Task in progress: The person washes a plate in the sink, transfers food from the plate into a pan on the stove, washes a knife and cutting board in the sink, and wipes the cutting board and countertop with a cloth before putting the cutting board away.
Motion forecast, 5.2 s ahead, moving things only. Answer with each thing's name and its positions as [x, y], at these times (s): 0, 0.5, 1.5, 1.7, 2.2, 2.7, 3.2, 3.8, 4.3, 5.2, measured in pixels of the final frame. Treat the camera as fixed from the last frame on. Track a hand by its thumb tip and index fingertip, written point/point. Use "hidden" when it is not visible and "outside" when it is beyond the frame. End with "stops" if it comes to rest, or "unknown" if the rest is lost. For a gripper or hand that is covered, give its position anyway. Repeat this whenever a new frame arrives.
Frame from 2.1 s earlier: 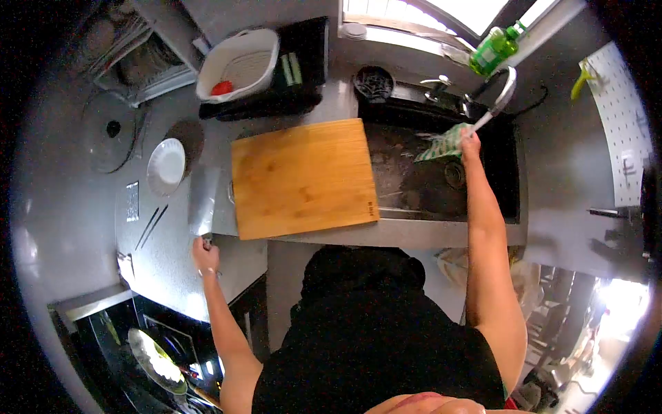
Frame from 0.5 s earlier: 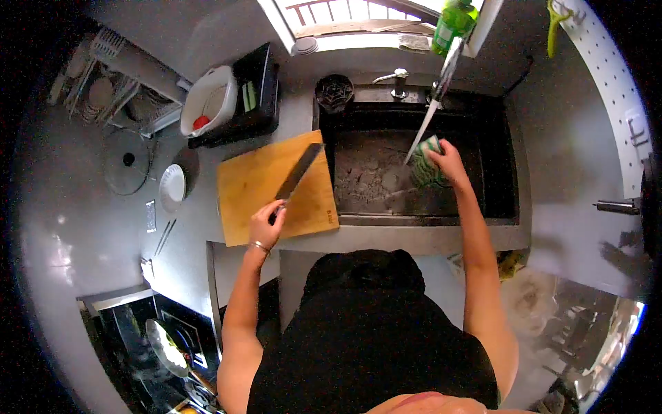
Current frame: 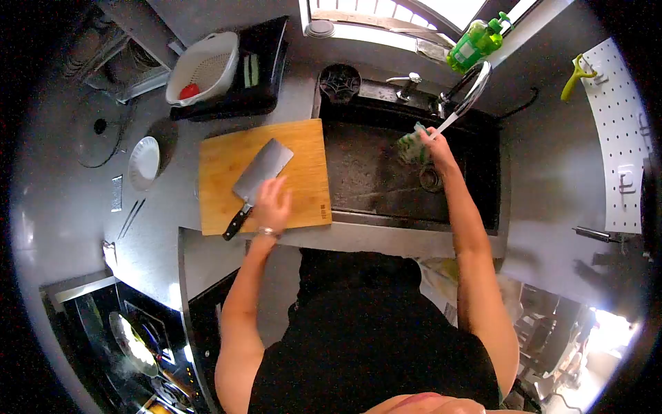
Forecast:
green and white striped cloth: [414, 147] [408, 158] [418, 152] [415, 151] [418, 155] [421, 162] [426, 171] [391, 179] [384, 180] [332, 180]
left hand: [292, 190]/[289, 178] [415, 161]/[420, 161] [420, 154]/[422, 156] [422, 148]/[423, 150] [416, 153]/[426, 155] [394, 173]/[395, 172] [424, 166]/[430, 175] [394, 189]/[387, 185] [383, 189]/[371, 178] [322, 167]/[326, 165]
right hand: [421, 131]/[420, 132] [397, 153]/[401, 156] [426, 126]/[429, 127] [428, 117]/[430, 120] [431, 136]/[412, 119] [386, 167]/[384, 154] [449, 139]/[431, 114] [401, 153]/[393, 155] [384, 177]/[377, 183] [350, 188]/[355, 182]

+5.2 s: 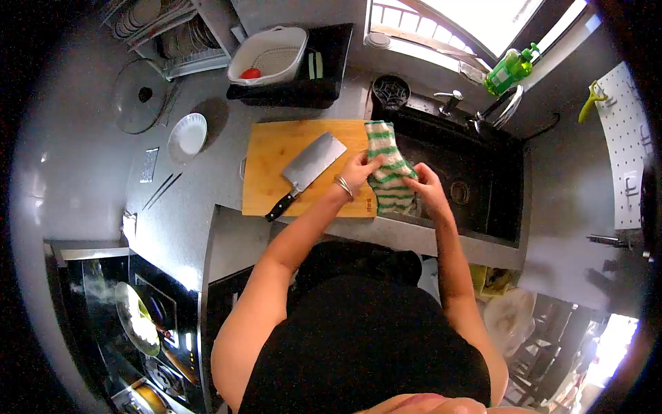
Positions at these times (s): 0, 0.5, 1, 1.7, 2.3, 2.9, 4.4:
steel cleaver with black handle: [310, 166] [311, 165] [406, 159] [408, 176] [420, 179] [411, 146] [407, 147]
green and white striped cloth: [389, 171] [434, 180] [367, 157] [403, 150] [442, 172] [401, 157] [424, 166]
left hand: [383, 156]/[384, 157] [293, 197]/[286, 185] [360, 203]/[357, 190] [391, 203]/[388, 192] [389, 209]/[393, 191] [391, 173]/[396, 167] [420, 210]/[414, 201]
right hand: [405, 180]/[409, 175] [454, 172]/[447, 156] [375, 178]/[373, 163] [439, 151]/[430, 153] [463, 164]/[456, 161] [427, 176]/[430, 161] [427, 186]/[428, 174]

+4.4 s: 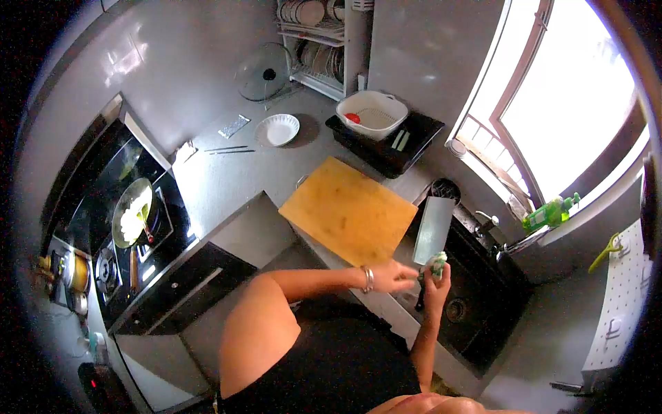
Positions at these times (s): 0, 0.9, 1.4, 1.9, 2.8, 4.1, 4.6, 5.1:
steel cleaver with black handle: [431, 236] [275, 168] [273, 131] [338, 46] hidden hidden hidden hidden
green and white striped cloth: [438, 265] [363, 215] [346, 194] [350, 183] [350, 183] [407, 190] [392, 194] [338, 172]
left hand: [413, 281]/[413, 274] [273, 165]/[277, 172] [273, 133]/[276, 141] [282, 179]/[286, 176] [278, 168]/[282, 171] [283, 216]/[284, 215] [278, 215]/[283, 202] [281, 217]/[287, 202]
right hand: [429, 269]/[435, 262] [350, 211]/[352, 193] [300, 141]/[292, 129] [352, 21]/[361, 22] [359, 35]/[364, 37] [400, 208]/[406, 196] [379, 199]/[384, 188] [341, 169]/[343, 169]

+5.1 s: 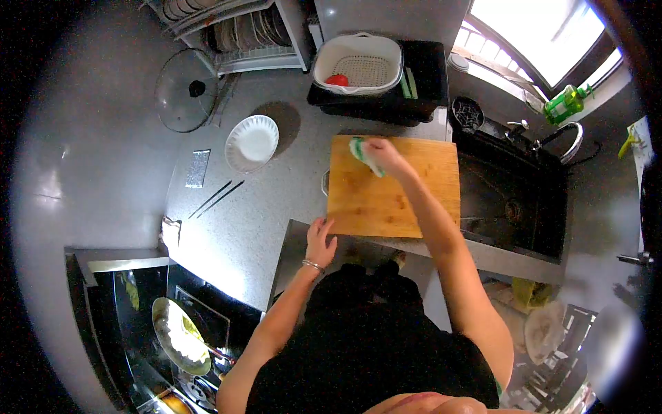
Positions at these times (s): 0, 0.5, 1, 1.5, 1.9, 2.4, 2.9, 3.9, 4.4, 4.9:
green and white striped cloth: [365, 154] [359, 146] [401, 175] [425, 180] [357, 199] [439, 166] [451, 135] [419, 205] [507, 220] [515, 245]
left hand: [335, 240]/[331, 220] [337, 229]/[332, 209] [337, 228]/[332, 209] [338, 228]/[333, 208] [338, 228]/[333, 209] [338, 227]/[333, 208] [338, 229]/[334, 209] [334, 228]/[334, 209] [409, 219]/[411, 202] [444, 231]/[449, 221]
right hand: [366, 149]/[365, 146] [358, 149]/[363, 138] [404, 188]/[406, 173] [432, 171]/[445, 160] [362, 205]/[362, 190] [433, 178]/[435, 173] [443, 145]/[448, 139] [415, 219]/[419, 211] [499, 227]/[501, 222] [512, 245]/[516, 241]

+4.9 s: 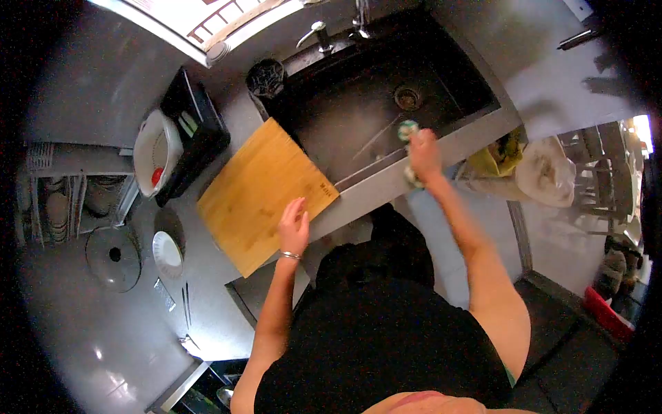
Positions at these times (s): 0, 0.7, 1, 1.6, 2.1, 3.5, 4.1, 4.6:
green and white striped cloth: [410, 145] [386, 105] [375, 81] [376, 92] [336, 92] [371, 79] [362, 84] [371, 85]
left hand: [305, 212]/[303, 199] [373, 100]/[356, 69] [373, 89]/[371, 80] [364, 71]/[356, 70] [352, 86]/[357, 85] [366, 69]/[376, 70] [358, 70]/[374, 65] [378, 103]/[376, 108]
right hand: [413, 144]/[414, 135] [366, 77]/[363, 70] [351, 41]/[351, 33] [374, 71]/[369, 70] [346, 73]/[346, 74] [364, 55]/[364, 54] [369, 61]/[350, 68] [356, 102]/[339, 91]

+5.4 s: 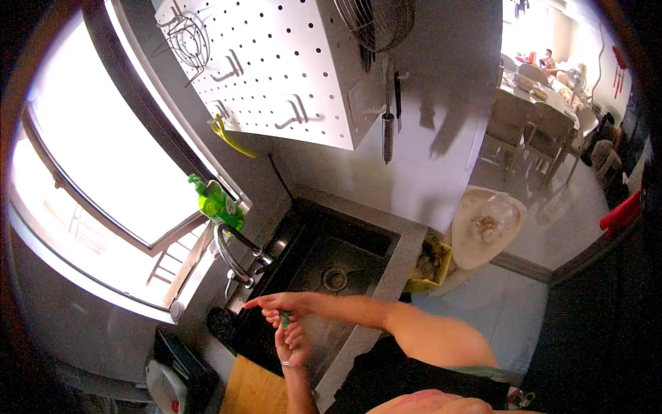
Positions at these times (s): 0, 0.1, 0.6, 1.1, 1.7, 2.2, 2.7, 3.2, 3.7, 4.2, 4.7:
green and white striped cloth: [284, 320] [288, 317] [297, 326] [304, 334] [251, 360] [254, 369] [252, 407] outside outside outside outside
wooden cutting board: [257, 388] [257, 388] [257, 388] [257, 388] [257, 388] [257, 388] [257, 388] [257, 388] [270, 401] [291, 404] [290, 408]
left hand: [280, 324]/[288, 320] [287, 319]/[293, 316] [322, 321]/[315, 320] [308, 337]/[288, 333] [232, 360]/[233, 348] [250, 376]/[255, 378] outside/[231, 406] outside outside outside outside
right hand: [260, 304]/[246, 309] [257, 307]/[249, 313] [292, 316]/[296, 318] [297, 331]/[299, 330] [276, 352]/[267, 344] [276, 368]/[270, 361] [261, 395]/[258, 392] outside outside outside outside

